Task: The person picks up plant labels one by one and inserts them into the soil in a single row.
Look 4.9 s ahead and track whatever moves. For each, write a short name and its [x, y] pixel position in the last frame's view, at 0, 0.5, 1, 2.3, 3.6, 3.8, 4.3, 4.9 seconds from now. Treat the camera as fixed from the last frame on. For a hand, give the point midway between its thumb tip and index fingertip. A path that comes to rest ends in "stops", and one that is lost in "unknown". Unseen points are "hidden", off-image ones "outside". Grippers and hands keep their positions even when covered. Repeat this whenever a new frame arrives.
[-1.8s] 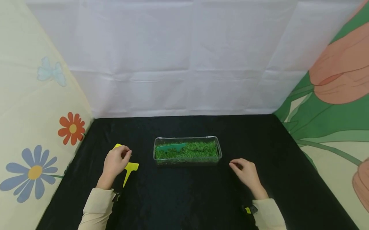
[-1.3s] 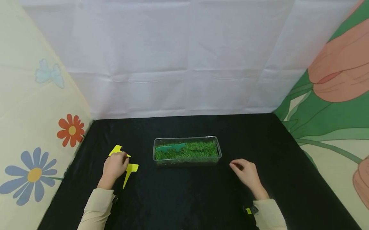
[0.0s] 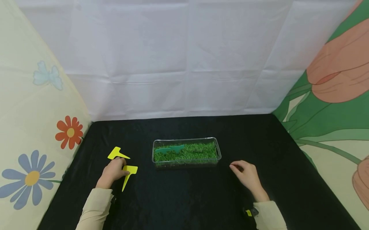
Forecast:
yellow T-shaped plant label: [130, 171] [129, 172] [129, 171] [127, 169] [127, 151] [126, 147] [131, 144] [133, 141]
left hand: [135, 171] [134, 170] [133, 168] [132, 164] [128, 152] [127, 149] [130, 145] [133, 142]

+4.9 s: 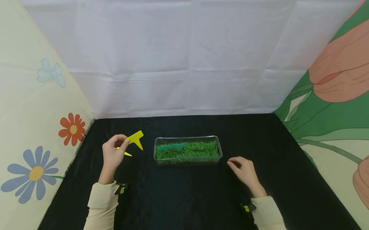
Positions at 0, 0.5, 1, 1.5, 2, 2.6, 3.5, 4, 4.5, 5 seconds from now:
yellow T-shaped plant label: [136, 138] [141, 136] [149, 135] [154, 135] [159, 135] [167, 136] [173, 140] [178, 138] [184, 135] [190, 134]
left hand: [135, 140] [140, 138] [149, 137] [154, 137] [160, 136] [168, 137] [174, 138] [162, 137] [144, 139] [135, 145]
right hand: [236, 163] [235, 162] [227, 152] [210, 139] [196, 133] [186, 132] [184, 137] [190, 135] [197, 133] [202, 132]

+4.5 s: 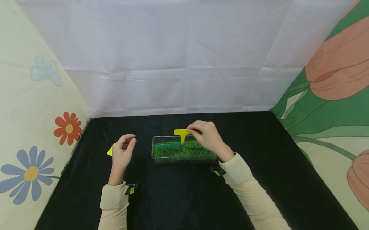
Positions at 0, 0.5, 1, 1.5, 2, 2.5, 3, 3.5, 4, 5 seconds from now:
yellow T-shaped plant label: [182, 134] [188, 132] [190, 136] [190, 140] [190, 142] stops
left hand: [142, 138] [133, 144] [130, 148] [129, 149] [129, 149] [131, 150] [131, 150] [129, 150] [130, 150] [122, 147]
right hand: [195, 131] [200, 130] [202, 134] [202, 139] [202, 141] [201, 142] [200, 143] [202, 142] [205, 142] [218, 146]

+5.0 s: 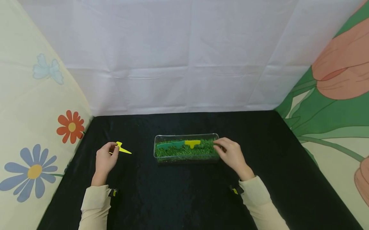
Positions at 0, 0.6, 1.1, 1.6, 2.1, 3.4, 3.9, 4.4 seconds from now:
yellow T-shaped plant label: [119, 148] [119, 148] [119, 148] [119, 147] [119, 147] [122, 147] [124, 143] [127, 139]
left hand: [125, 146] [118, 146] [119, 151] [120, 154] [121, 153] [124, 150] [127, 146] [129, 143]
right hand: [221, 146] [227, 149] [230, 151] [230, 153] stops

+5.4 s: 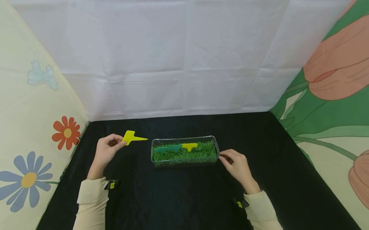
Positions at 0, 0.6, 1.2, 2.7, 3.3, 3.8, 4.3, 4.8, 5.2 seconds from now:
yellow T-shaped plant label: [131, 137] [143, 136] [159, 136] [184, 147] [183, 148] [185, 149] [188, 148] [195, 145] [198, 144]
left hand: [132, 142] [145, 140] [161, 140] [185, 149] [186, 150] [183, 147] [155, 142] [135, 147] [134, 146]
right hand: [228, 157] [226, 157] [223, 154] [193, 145] [190, 148] [193, 148] [198, 147] [204, 145] [209, 143]

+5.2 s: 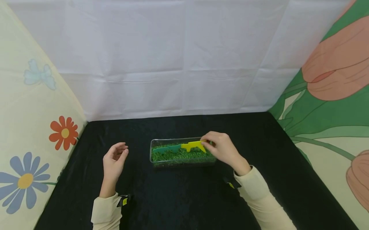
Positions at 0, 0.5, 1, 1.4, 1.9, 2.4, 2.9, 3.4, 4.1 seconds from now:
right hand: [208, 144] [214, 139] [215, 139] [216, 140] [214, 142] stops

